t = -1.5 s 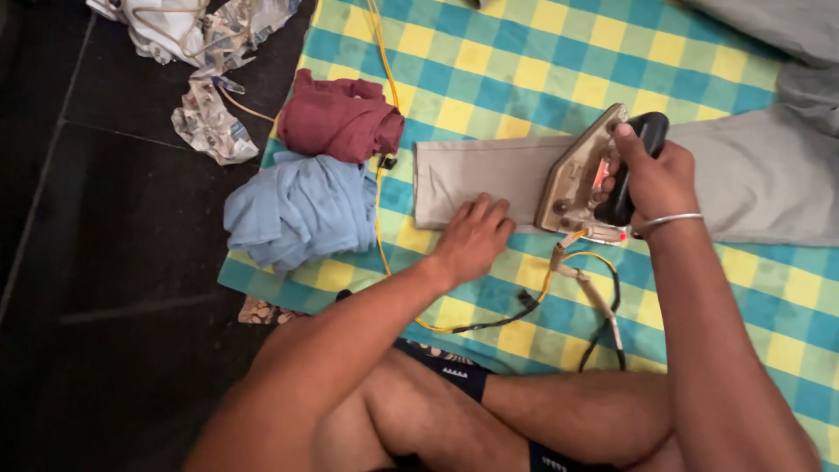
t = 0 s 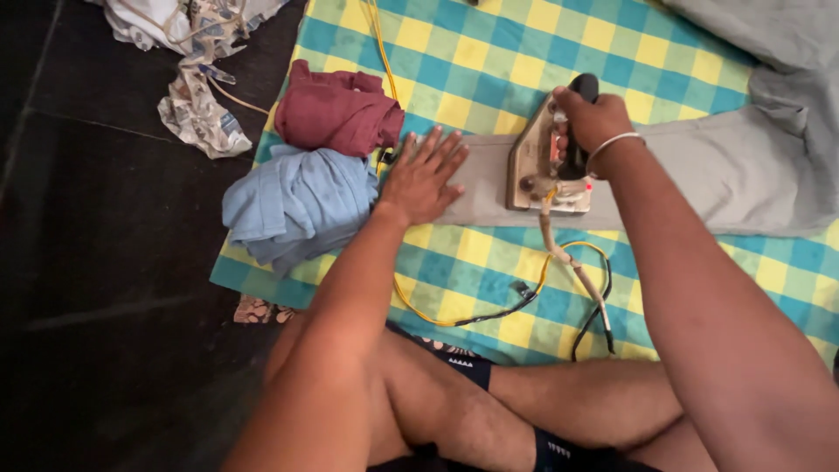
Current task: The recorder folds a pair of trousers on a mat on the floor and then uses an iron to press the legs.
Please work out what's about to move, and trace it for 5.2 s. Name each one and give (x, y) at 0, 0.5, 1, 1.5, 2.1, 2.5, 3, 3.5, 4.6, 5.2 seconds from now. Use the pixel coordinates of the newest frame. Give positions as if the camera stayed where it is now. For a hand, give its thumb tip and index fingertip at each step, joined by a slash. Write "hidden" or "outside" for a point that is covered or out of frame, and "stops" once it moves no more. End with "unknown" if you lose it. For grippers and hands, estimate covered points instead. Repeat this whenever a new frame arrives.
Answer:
metal clothes iron with black handle: (551, 157) (529, 148) (498, 146) (483, 146) (483, 140) (486, 146) (495, 157) (516, 152) (550, 148) (573, 145)
left hand: (462, 189)/(465, 145) (448, 170)/(472, 142) (449, 128)/(461, 111) (439, 98)/(444, 88) (442, 96)/(449, 89) (445, 111)/(453, 103) (453, 127)/(450, 111) (448, 166)/(454, 127) (500, 189)/(488, 137) (501, 193)/(491, 140)
right hand: (557, 88)/(557, 109) (538, 79)/(538, 103) (507, 68)/(510, 97) (481, 79)/(487, 104) (472, 76)/(485, 97) (470, 83)/(489, 106) (479, 106)/(495, 127) (504, 102)/(520, 121) (546, 94)/(564, 118) (571, 99)/(582, 123)

